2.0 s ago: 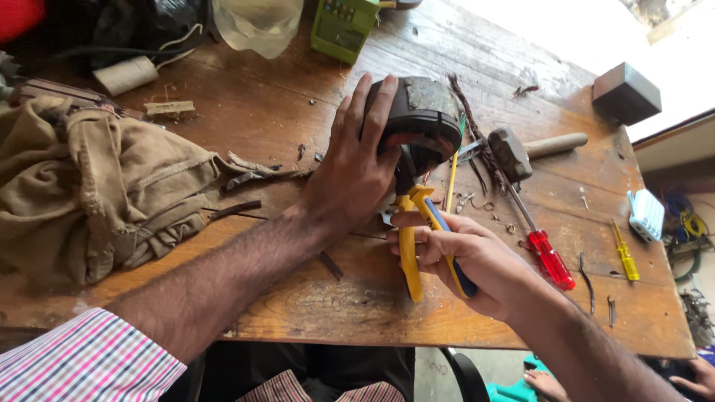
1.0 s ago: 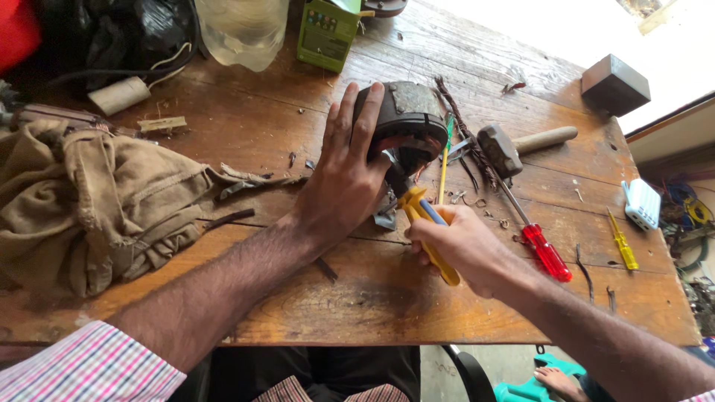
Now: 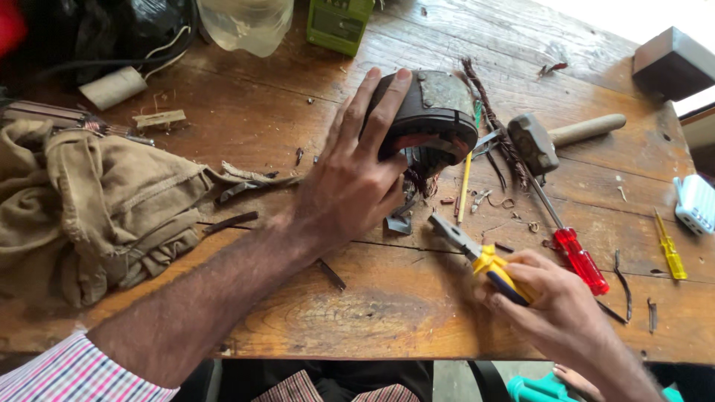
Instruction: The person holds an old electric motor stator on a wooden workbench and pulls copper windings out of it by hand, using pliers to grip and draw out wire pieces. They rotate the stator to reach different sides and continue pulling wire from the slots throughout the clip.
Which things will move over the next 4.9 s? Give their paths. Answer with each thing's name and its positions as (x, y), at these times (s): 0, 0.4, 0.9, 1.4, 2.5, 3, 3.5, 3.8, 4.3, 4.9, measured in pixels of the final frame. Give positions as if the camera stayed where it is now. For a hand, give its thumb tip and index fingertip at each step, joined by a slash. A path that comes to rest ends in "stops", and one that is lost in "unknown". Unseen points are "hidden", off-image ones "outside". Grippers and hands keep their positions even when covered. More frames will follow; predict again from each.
dark round motor stator: (427, 118) (433, 115) (436, 104) (435, 104) (436, 99) stops
yellow-handled pliers: (488, 264) (490, 245) stops
green-handled screwdriver: (469, 160) (469, 160) (469, 160) (469, 160) (613, 170) (498, 230) (510, 214) (509, 218) (496, 240) (494, 231)
frayed copper wire bundle: hidden hidden hidden (496, 195) (474, 108) stops
left hand: (407, 179)/(397, 167) (390, 172)/(420, 157) (397, 164)/(438, 136) (414, 160)/(405, 159) (409, 168)/(445, 95) (409, 165)/(450, 89) (413, 167)/(450, 89) (406, 162)/(451, 92) (405, 151)/(450, 86) (399, 154)/(450, 90)
right hand: (480, 297)/(481, 278) (458, 240)/(467, 210) (428, 183)/(424, 154) (489, 154)/(489, 168) (568, 143)/(565, 142) (448, 186)/(448, 179) (457, 174)/(453, 165) (454, 177)/(448, 161) (446, 199)/(443, 174) (446, 181)/(443, 163)

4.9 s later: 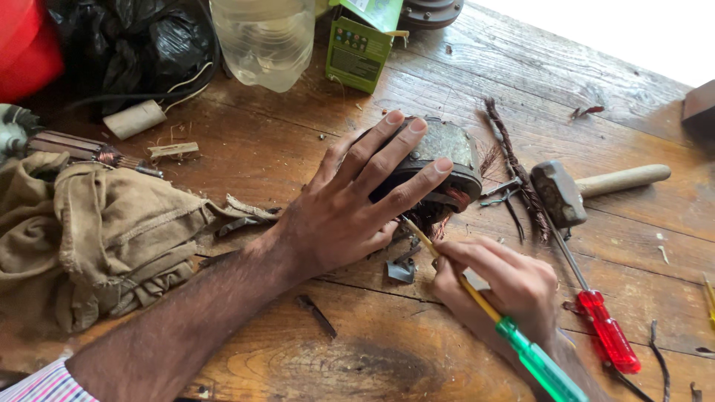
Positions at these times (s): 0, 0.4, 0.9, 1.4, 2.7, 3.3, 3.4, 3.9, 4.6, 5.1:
dark round motor stator: (433, 165) (433, 182) (447, 202) (434, 207) (437, 205) (423, 200) (420, 202) (425, 201) (425, 202) (434, 208)
green-handled screwdriver: (497, 319) (520, 271) (511, 276) (608, 246) (512, 250) stops
red-handled screwdriver: (588, 294) (588, 294) (588, 294) (588, 294) outside (574, 318) (592, 324) (580, 308) (563, 343) (562, 199)
left hand: (397, 218)/(445, 169) (403, 229)/(445, 166) (452, 174)/(465, 145) (416, 181)/(435, 141) (428, 181)/(443, 146) (425, 184)/(431, 147) (424, 184)/(429, 148) (425, 184)/(431, 146) (425, 184)/(433, 147) (423, 182)/(437, 149)
right hand: (443, 259)/(440, 239) (436, 238)/(450, 233) (417, 267)/(456, 263) (511, 223)/(505, 217) outside outside outside outside outside outside

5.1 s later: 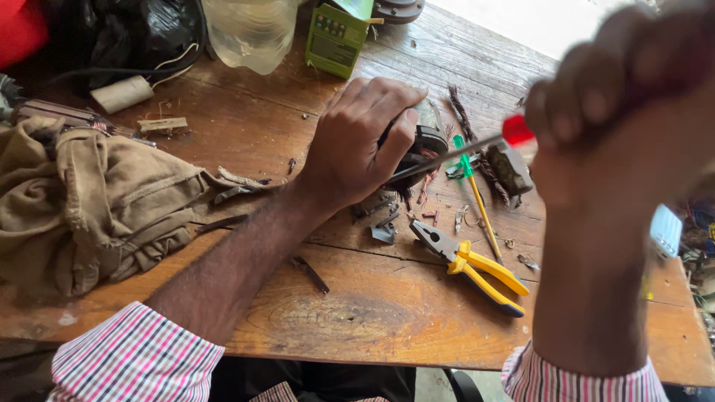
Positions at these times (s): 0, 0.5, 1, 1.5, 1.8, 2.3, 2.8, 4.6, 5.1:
dark round motor stator: (416, 140) (411, 140) (426, 156) (426, 159) (429, 172) (415, 150) (396, 135) (391, 138) (398, 161)
red-handled screwdriver: (508, 134) (468, 119) (470, 176) (489, 177) (473, 204) (676, 214) (551, 185) (500, 197) (482, 191)
left hand: (408, 116)/(417, 93) (410, 113)/(409, 97) (446, 116)/(419, 110) (456, 88)/(433, 94) (456, 109)/(427, 125) (434, 160)/(441, 95) (387, 159)/(449, 144) (392, 187)/(395, 174) unknown
right hand: (702, 44)/(639, 95) outside/(564, 72) (625, 106)/(581, 180) (609, 131)/(571, 191) (637, 168)/(585, 228) outside/(704, 230) (643, 191)/(621, 190) (542, 175)/(543, 181) (540, 182)/(537, 185)

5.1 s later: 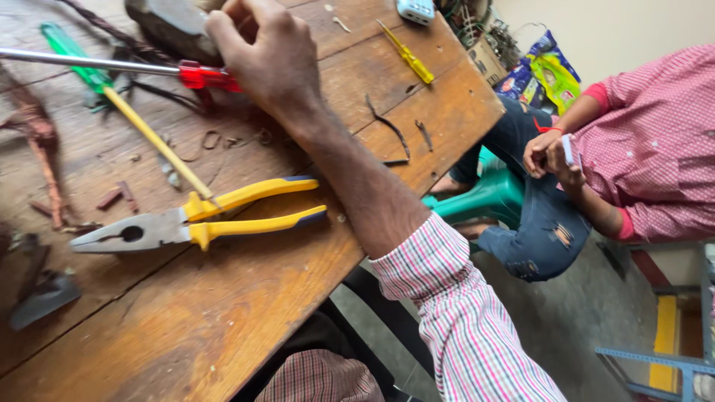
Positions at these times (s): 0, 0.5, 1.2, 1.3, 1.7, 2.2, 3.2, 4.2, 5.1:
yellow-handled pliers: (201, 221) (201, 221) (201, 221) (201, 221) (189, 215) (85, 296) (33, 285) outside outside
right hand: (216, 15)/(225, 22) (213, 17)/(227, 27) (177, 9)/(199, 15) (169, 127)/(202, 121) (213, 256)/(213, 220) (122, 345)/(102, 329) (104, 321)/(92, 293) (113, 321)/(55, 286) (60, 348)/outside

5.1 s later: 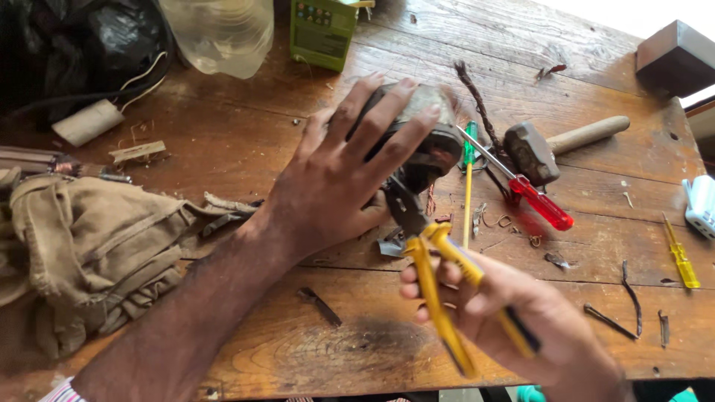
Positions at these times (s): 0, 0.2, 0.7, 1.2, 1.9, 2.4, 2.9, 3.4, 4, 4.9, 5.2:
yellow-handled pliers: (428, 243) (431, 247) (535, 240) stops
left hand: (395, 208)/(429, 115) (386, 195)/(438, 120) (408, 179)/(441, 147) (401, 182)/(384, 181) (406, 203)/(393, 190) (413, 179)/(384, 130) (395, 194)/(373, 83) (404, 180)/(430, 151) (405, 195)/(440, 139) (412, 200)/(440, 140) (405, 182)/(442, 139)
right hand: (473, 307)/(417, 256) (463, 316)/(422, 256) (538, 293)/(541, 269) (479, 236)/(493, 215) (409, 219)/(413, 201) (433, 182)/(502, 126) (415, 201)/(468, 124) (443, 179)/(520, 121) (408, 202)/(474, 116) (409, 196)/(464, 129) (408, 195)/(456, 131)

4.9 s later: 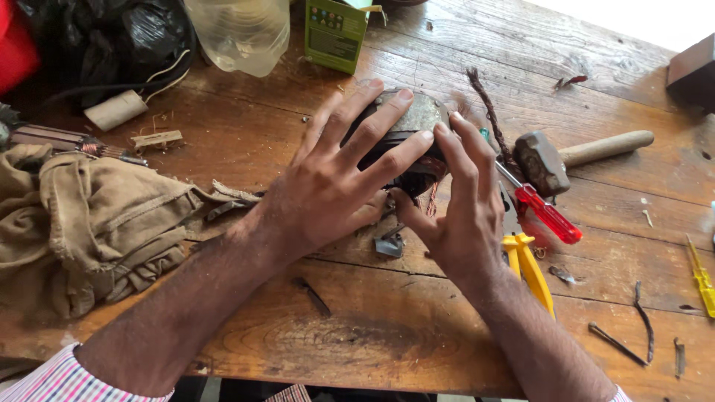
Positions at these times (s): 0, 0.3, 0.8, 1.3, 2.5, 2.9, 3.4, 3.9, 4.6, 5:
left hand: (399, 199)/(422, 137) (393, 180)/(423, 136) (405, 171)/(416, 137) (399, 204)/(421, 139) (397, 190)/(388, 192) (392, 179)/(372, 153) (402, 179)/(377, 107) (398, 176)/(369, 102) (418, 184)/(367, 116) (378, 152)/(373, 85)
right hand: (396, 193)/(445, 128) (394, 193)/(439, 130) (388, 187)/(439, 130) (392, 199)/(444, 130) (411, 192)/(458, 141) (429, 191)/(472, 154) (394, 230)/(392, 190) (413, 221)/(411, 198) (435, 187)/(438, 155) (405, 209)/(413, 182)

